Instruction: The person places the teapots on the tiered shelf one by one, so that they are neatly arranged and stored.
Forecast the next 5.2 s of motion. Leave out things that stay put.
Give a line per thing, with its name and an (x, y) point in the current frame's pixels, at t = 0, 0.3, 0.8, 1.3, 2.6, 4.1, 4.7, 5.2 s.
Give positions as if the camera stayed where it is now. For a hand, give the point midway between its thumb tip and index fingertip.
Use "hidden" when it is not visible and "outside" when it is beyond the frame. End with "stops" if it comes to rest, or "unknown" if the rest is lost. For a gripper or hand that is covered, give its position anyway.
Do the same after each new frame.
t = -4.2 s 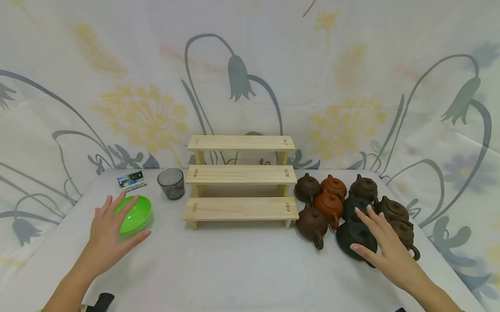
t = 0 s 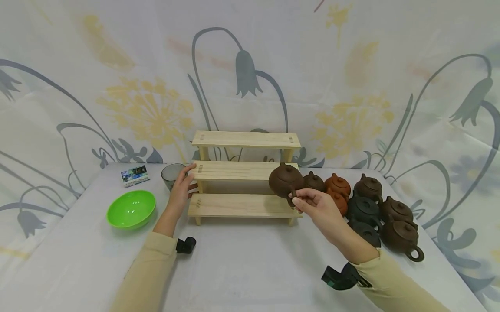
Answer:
round brown clay teapot: (286, 181) (272, 171) (254, 155) (235, 141) (217, 129) stops
right hand: (295, 199) (279, 188) (259, 172) (239, 155) (219, 140) (283, 181) (309, 192) (326, 204)

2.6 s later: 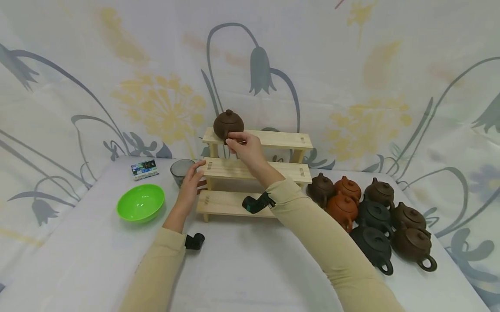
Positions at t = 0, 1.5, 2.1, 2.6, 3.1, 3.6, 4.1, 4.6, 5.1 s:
wide black clay teapot: (372, 244) (372, 244) (372, 244) (372, 244) (372, 244) (372, 244) (372, 244) (386, 252) (384, 251)
right hand: (230, 138) (294, 182) (320, 195) (338, 207) (360, 219) (379, 233) (390, 251) (388, 268) (376, 269)

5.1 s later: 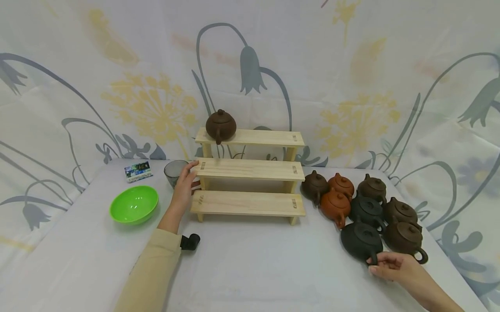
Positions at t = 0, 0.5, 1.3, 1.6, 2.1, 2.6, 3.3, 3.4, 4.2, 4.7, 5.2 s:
wide black clay teapot: (362, 241) (357, 241) (327, 217) (312, 205) (291, 177) (272, 146) (256, 133) stops
right hand: (369, 264) (369, 260) (341, 239) (325, 226) (305, 196) (280, 163) (257, 147) (257, 145) (266, 149) (281, 164) (298, 177)

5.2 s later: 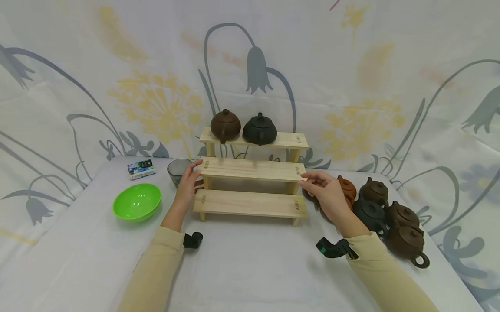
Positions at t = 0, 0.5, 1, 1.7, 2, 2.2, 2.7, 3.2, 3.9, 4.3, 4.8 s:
orange-red clay teapot: (340, 207) (340, 207) (340, 207) (340, 207) (340, 207) (340, 207) (339, 207) (340, 201) (330, 173) (318, 153) (303, 136)
right hand: (302, 178) (315, 193) (334, 208) (347, 223) (344, 226) (339, 226) (337, 225) (341, 219) (334, 191) (322, 171) (307, 153)

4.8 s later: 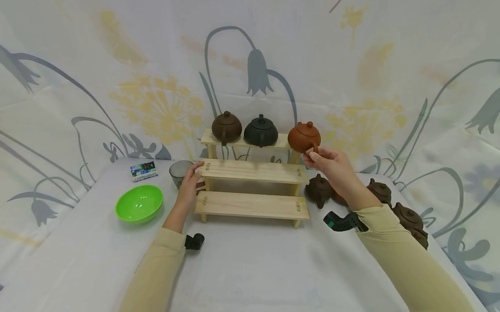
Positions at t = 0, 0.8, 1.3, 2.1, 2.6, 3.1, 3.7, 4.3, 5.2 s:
orange-red clay teapot: (304, 138) (293, 132) stops
small dark brown clay teapot: (319, 190) (319, 190) (319, 190) (319, 190) (319, 190) (319, 189) (323, 185) (325, 177) (283, 177)
right hand: (308, 154) (295, 144) (308, 156) (321, 187) (325, 199) (320, 204) (325, 197) (330, 194) (292, 196)

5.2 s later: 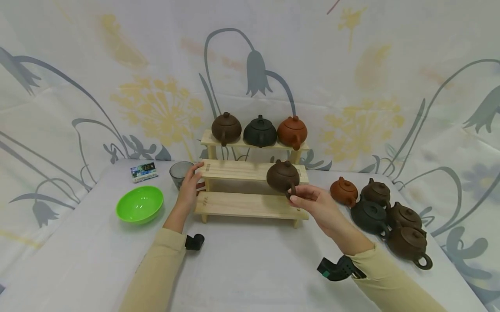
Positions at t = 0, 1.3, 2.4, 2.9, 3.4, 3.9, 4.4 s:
small dark brown clay teapot: (283, 177) (228, 163) stops
right hand: (291, 196) (232, 179) (236, 187) (267, 192) (295, 194) (320, 197) (341, 200)

